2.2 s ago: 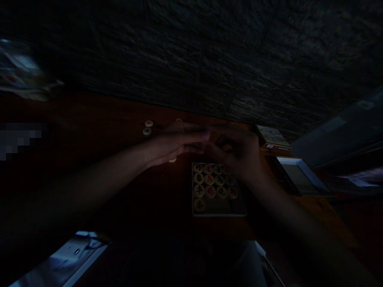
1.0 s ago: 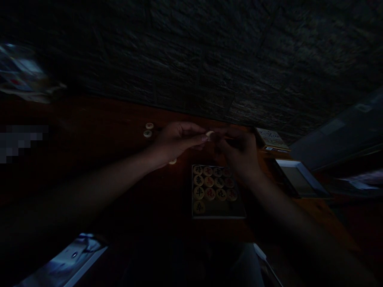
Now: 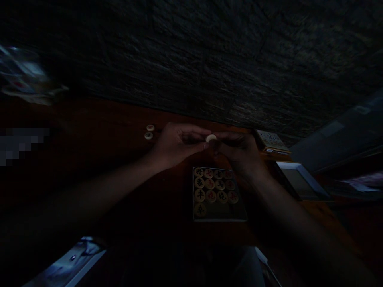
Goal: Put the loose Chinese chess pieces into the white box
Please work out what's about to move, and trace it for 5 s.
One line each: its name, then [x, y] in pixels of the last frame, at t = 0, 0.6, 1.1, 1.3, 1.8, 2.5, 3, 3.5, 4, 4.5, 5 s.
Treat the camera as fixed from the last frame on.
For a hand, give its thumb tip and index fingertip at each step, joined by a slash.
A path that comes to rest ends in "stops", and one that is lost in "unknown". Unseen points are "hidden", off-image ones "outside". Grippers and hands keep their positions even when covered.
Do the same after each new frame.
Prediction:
left hand: [214, 147]/[213, 135] [214, 148]/[214, 141] [213, 149]/[212, 140] [213, 147]/[213, 139] [214, 138]/[217, 139] [207, 133]/[209, 136] [206, 135]/[209, 137] [178, 109]/[183, 114] [183, 116]/[187, 120] [182, 114]/[184, 120] [177, 162]/[173, 153]
right hand: [209, 146]/[208, 136] [207, 138]/[207, 142] [207, 145]/[208, 137] [208, 144]/[207, 134] [211, 146]/[204, 137] [218, 201]/[206, 195] [214, 219]/[199, 216] [216, 200]/[208, 203] [219, 220]/[199, 221] [220, 182]/[217, 189] [220, 139]/[218, 142]

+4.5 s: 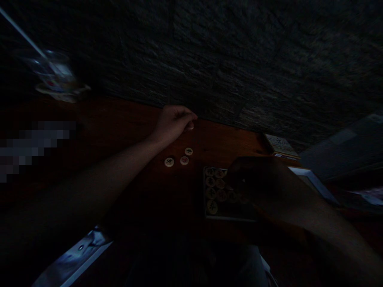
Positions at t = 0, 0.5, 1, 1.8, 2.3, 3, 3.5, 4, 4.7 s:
round wooden chess piece with red character: [184, 160] [187, 161] [192, 158] [223, 142] [226, 144] [226, 147] [226, 145] [225, 147] [228, 143]
left hand: [195, 116]/[198, 121] [189, 161]/[185, 152] [189, 166]/[196, 158] [219, 148]/[216, 137] [224, 149]/[223, 141] [225, 153]/[224, 143] [225, 150]/[224, 140] [224, 151]/[223, 142] [229, 145]/[224, 139]
right hand: [232, 182]/[229, 188] [231, 141]/[229, 144] [229, 143]/[225, 144] [216, 143]/[212, 146] [221, 142]/[217, 146] [219, 143]/[217, 148] [220, 141]/[218, 148] [218, 141]/[218, 150] [218, 148]/[220, 143]

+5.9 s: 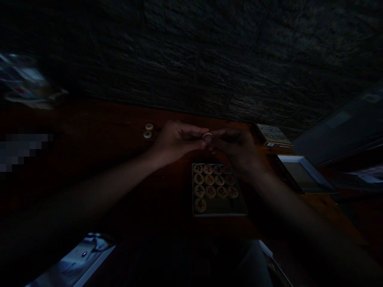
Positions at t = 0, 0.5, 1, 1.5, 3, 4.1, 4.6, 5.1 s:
left hand: [212, 145]/[211, 131] [207, 132]/[207, 123] [211, 134]/[210, 140] [210, 135]/[209, 141] [210, 139]/[210, 141] [210, 147]/[211, 138] [212, 141]/[212, 135] [212, 143]/[213, 135]
right hand: [204, 138]/[205, 139] [203, 141]/[204, 132] [203, 145]/[201, 131] [203, 146]/[199, 132] [203, 147]/[200, 133] [202, 140]/[205, 142] [203, 137]/[204, 140] [206, 133]/[205, 142]

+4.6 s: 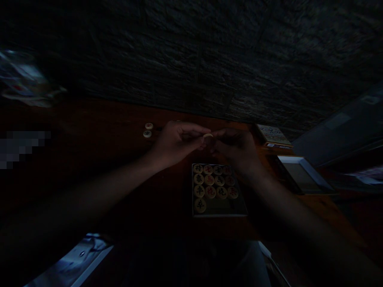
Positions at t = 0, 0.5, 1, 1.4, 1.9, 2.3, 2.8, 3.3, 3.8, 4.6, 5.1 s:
round wooden chess piece with red character: [208, 137] [208, 140] [208, 137] [208, 135] [208, 134] [208, 137] [205, 143] [207, 153] hidden hidden [212, 206]
left hand: [213, 141]/[213, 135] [213, 143]/[213, 135] [215, 141]/[212, 133] [215, 140]/[211, 132] [208, 131]/[212, 133] [210, 135]/[211, 135] [211, 138]/[207, 124] [213, 131]/[209, 128] [204, 127]/[205, 132] [195, 119]/[197, 124] [168, 105]/[172, 105]
right hand: [204, 137]/[205, 140] [206, 133]/[205, 142] [204, 137]/[205, 141] [206, 136]/[206, 136] [211, 141]/[205, 132] [207, 145]/[203, 133] [204, 153]/[206, 137] [216, 164]/[207, 156] [225, 212]/[210, 204] [233, 223]/[207, 217] [218, 147]/[212, 152]

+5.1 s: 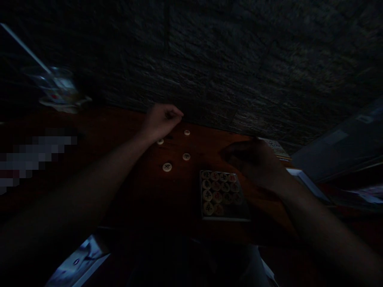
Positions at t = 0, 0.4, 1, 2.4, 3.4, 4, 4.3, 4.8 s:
round wooden Chinese chess piece: [187, 132] [187, 132] [210, 145] [213, 144] [213, 148] [212, 143] stops
left hand: [181, 117]/[184, 117] [187, 139]/[195, 140] [215, 152]/[213, 138] [217, 148]/[217, 141] [217, 152]/[219, 146] [218, 147]/[216, 139] [217, 142]/[214, 140] [217, 142]/[214, 149]
right hand: [225, 156]/[219, 161] [214, 145]/[211, 147] [208, 145]/[206, 147] [210, 148]/[211, 145] [211, 143]/[212, 149] [213, 145]/[212, 143] [211, 146]/[210, 141] [210, 150]/[209, 138]

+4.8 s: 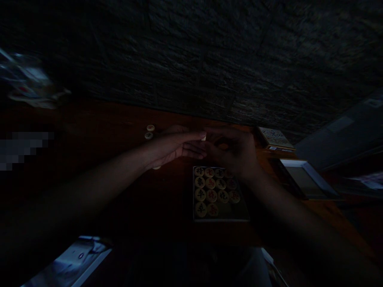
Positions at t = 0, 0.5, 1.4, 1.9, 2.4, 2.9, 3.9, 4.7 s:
left hand: [210, 134]/[208, 142] [210, 140]/[208, 141] [210, 139]/[209, 140] [209, 140]/[209, 137] [211, 140]/[207, 128] [211, 143]/[210, 129] [211, 139]/[210, 131] [212, 136]/[209, 130]
right hand: [202, 144]/[201, 130] [201, 146]/[197, 132] [202, 145]/[199, 131] [205, 144]/[200, 132] [203, 135]/[205, 134] [205, 137]/[206, 133] [207, 132]/[207, 137] [203, 141]/[205, 137]

